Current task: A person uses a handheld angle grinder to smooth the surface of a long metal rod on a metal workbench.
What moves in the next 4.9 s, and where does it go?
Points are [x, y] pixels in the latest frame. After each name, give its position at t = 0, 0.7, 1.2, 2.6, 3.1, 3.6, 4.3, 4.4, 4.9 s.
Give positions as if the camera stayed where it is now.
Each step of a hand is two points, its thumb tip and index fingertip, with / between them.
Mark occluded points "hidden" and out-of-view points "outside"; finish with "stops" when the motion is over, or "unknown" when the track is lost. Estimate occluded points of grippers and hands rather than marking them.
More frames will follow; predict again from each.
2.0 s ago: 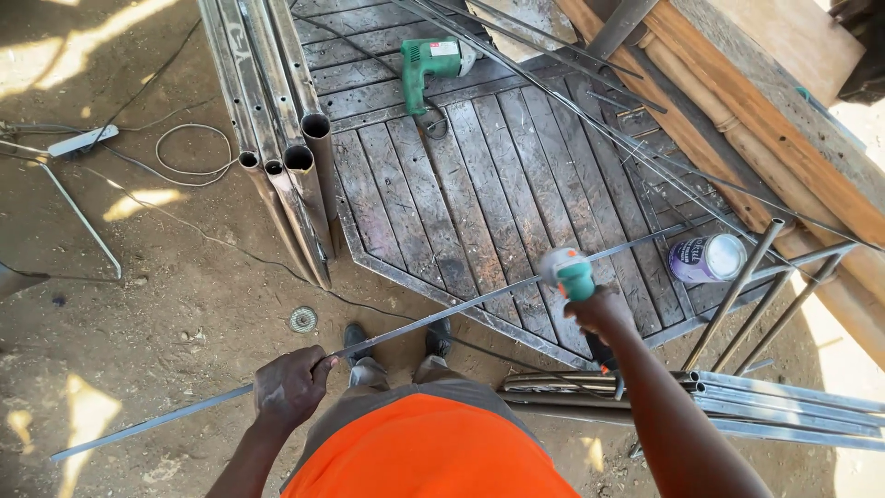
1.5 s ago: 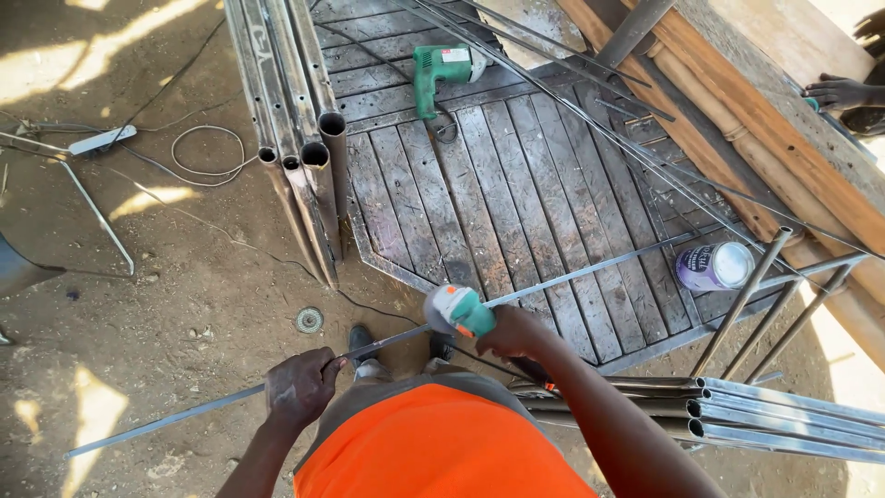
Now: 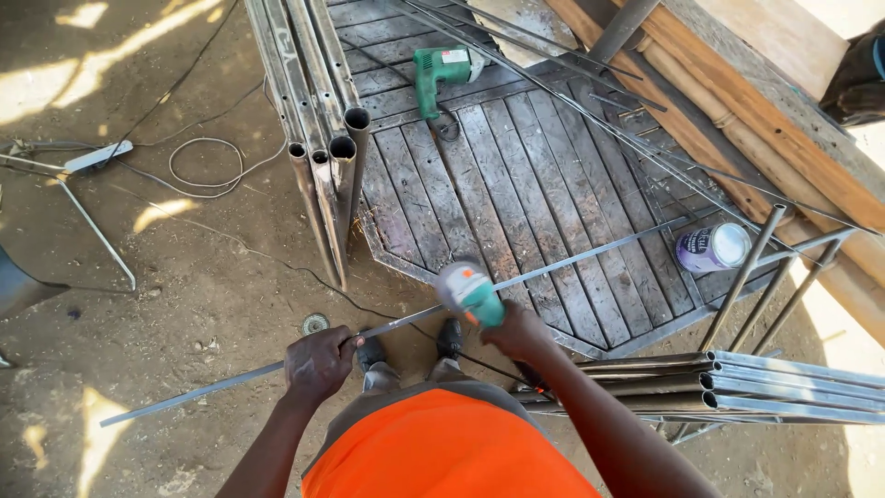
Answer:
teal and white angle grinder: [484, 304] [527, 303] [597, 279] [463, 309] [461, 337] [445, 365] [459, 336] [460, 333] [374, 358]
long thin flat metal rod: [429, 311] [425, 307] [422, 304] [448, 294] [454, 284] [463, 288] [433, 304] [429, 307] [416, 319]
left hand: [358, 341]/[347, 352] [357, 329]/[343, 344] [359, 325]/[346, 338] [355, 326]/[348, 336] [342, 328]/[338, 310] [200, 360]/[209, 357] [132, 396]/[134, 390] [120, 403]/[126, 400] [120, 410]/[127, 409]
right hand: [478, 342]/[497, 312] [524, 331]/[540, 307] [578, 299]/[603, 287] [463, 341]/[472, 310] [447, 366]/[466, 352] [422, 387]/[441, 376] [440, 367]/[457, 348] [439, 367]/[461, 341] [368, 395]/[384, 360]

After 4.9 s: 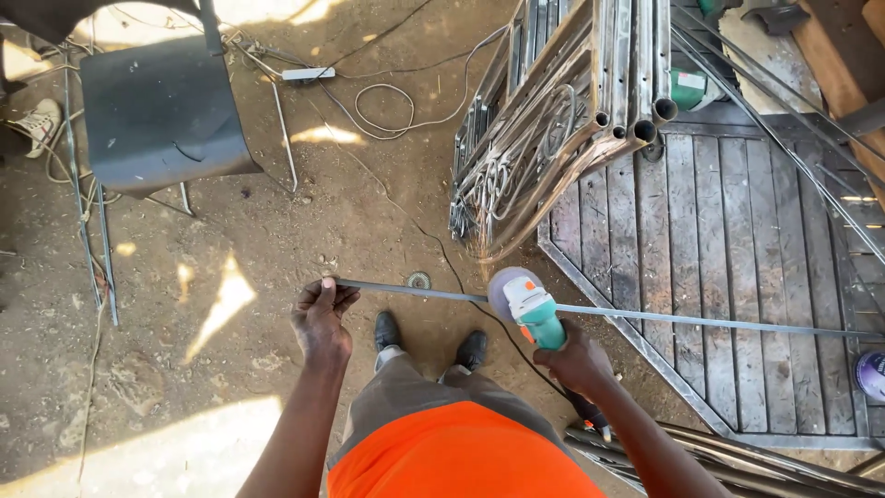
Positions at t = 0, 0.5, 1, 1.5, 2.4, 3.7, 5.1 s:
teal and white angle grinder: [545, 329] [451, 310] [531, 318] [519, 315] [504, 320] [598, 328] [522, 308]
long thin flat metal rod: [595, 311] [573, 307] [585, 308] [584, 306] [581, 306] [579, 312] [577, 319]
right hand: [533, 359]/[549, 335] [444, 342]/[462, 307] [519, 352]/[539, 326] [510, 347]/[530, 322] [493, 358]/[517, 328] [577, 359]/[603, 350] [513, 341]/[522, 322]

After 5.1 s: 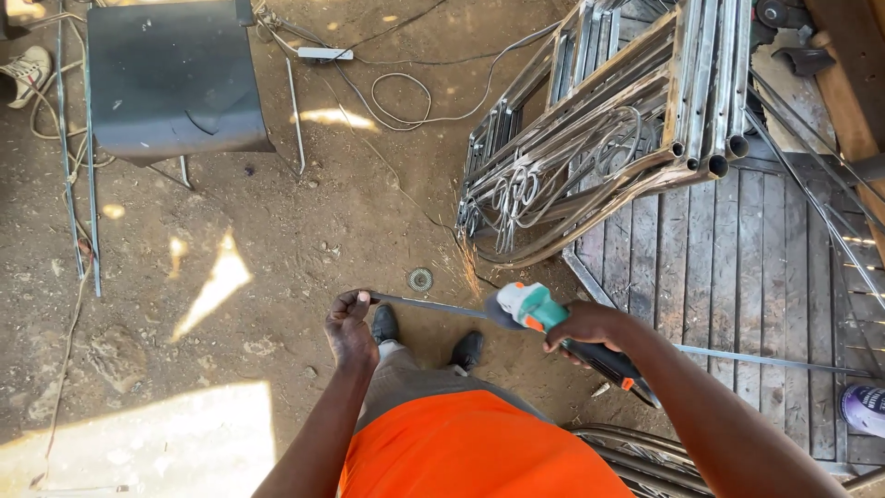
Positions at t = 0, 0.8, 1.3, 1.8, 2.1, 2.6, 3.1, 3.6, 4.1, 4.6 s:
teal and white angle grinder: [556, 321] [600, 324] [512, 308] [493, 315] [474, 321] [491, 325] [523, 327] [580, 312] [605, 337] [591, 316]
left hand: [364, 292]/[366, 290] [363, 301]/[364, 300] [360, 306]/[361, 303] [364, 298]/[365, 298] [364, 297]/[366, 296] [367, 292]/[368, 292] [368, 296]/[370, 296] [382, 272]/[377, 272] [401, 293]/[375, 283] [410, 280]/[405, 279]
right hand: [547, 354]/[551, 334] [600, 355]/[601, 343] [509, 344]/[508, 323] [493, 346]/[488, 322] [477, 356]/[475, 326] [490, 360]/[492, 323] [522, 365]/[526, 324] [564, 348]/[571, 315] [584, 366]/[592, 354] [572, 347]/[583, 333]

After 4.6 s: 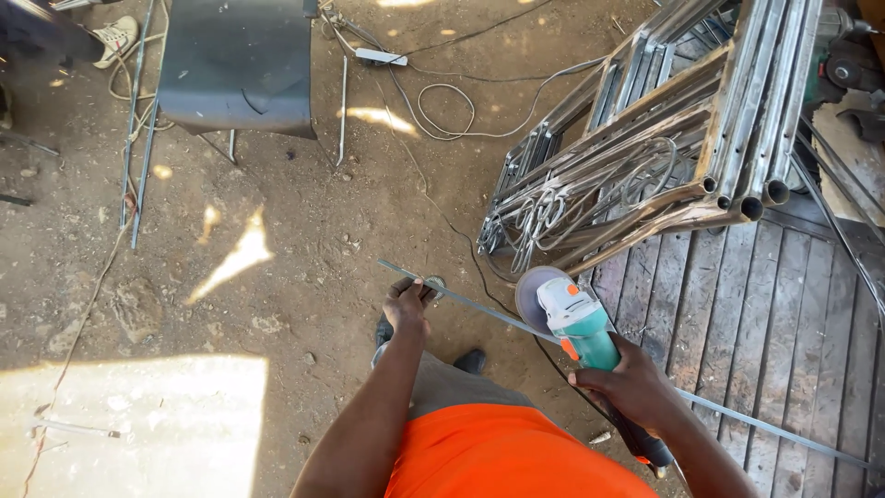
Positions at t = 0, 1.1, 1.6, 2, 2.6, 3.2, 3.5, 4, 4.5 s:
teal and white angle grinder: [595, 347] [620, 320] [613, 309] [560, 290] [505, 293] [519, 278] [506, 273] [509, 273] [496, 275]
long thin flat metal rod: [622, 368] [634, 341] [621, 350] [609, 356] [594, 369] [592, 365] stops
left hand: [419, 282]/[414, 280] [483, 249]/[467, 250] [479, 279]/[472, 279] [492, 292]/[489, 288] [501, 285]/[494, 280] [503, 288]/[499, 277] [506, 293]/[500, 277] [508, 294]/[499, 280] [502, 299]/[496, 287]
right hand: [570, 376]/[584, 364] [579, 348]/[598, 338] [574, 343]/[591, 330] [538, 337]/[555, 285] [491, 335]/[505, 282] [501, 322]/[515, 278] [490, 317]/[505, 273] [493, 320]/[508, 279] [483, 320]/[494, 282]

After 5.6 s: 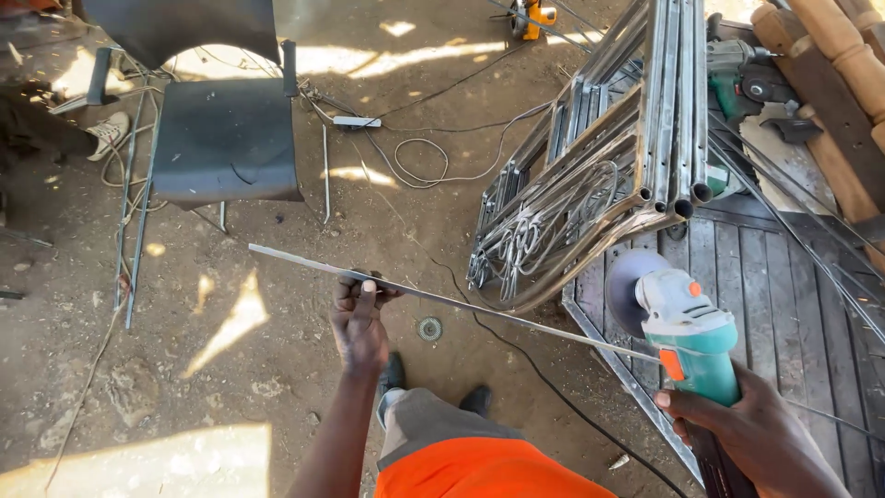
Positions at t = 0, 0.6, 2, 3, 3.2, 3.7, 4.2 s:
teal and white angle grinder: [702, 371] [620, 387] [537, 357] [520, 342] [534, 351] [544, 367] [646, 412]
long thin flat metal rod: [567, 335] [509, 326] [488, 302] [475, 306] [474, 310] [481, 317] [519, 340]
left hand: [370, 286]/[370, 280] [319, 249]/[316, 246] [277, 200]/[307, 217] [268, 215]/[297, 228] [270, 220]/[299, 235] [265, 221]/[297, 233] [256, 229]/[292, 246]
right hand: [655, 397]/[676, 401] [578, 411]/[599, 410] [507, 375]/[541, 360] [487, 365]/[527, 352] [501, 376]/[539, 362] [516, 388]/[552, 378] [621, 429]/[655, 428]

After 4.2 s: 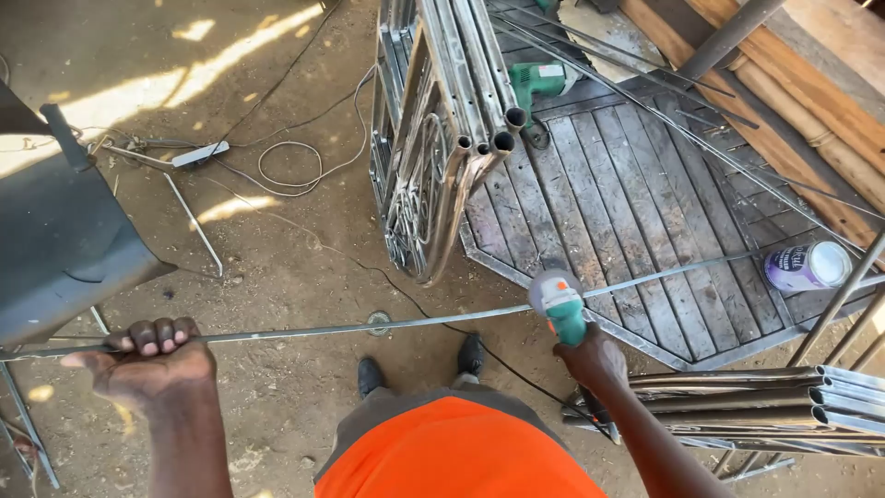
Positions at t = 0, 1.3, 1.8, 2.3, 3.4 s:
teal and white angle grinder: [568, 322] [556, 340] [568, 340] [515, 342] [382, 335]
long thin flat metal rod: [429, 321] [441, 319] [439, 294] [414, 304] [390, 319]
left hand: [73, 363]/[125, 361] [72, 349]/[80, 369] [76, 353]/[97, 357] [82, 347]/[100, 356] [85, 365]/[118, 356]
right hand: [554, 349]/[582, 331] [549, 360]/[566, 340] [557, 363]/[578, 331] [511, 371]/[523, 341] [383, 374]/[399, 328]

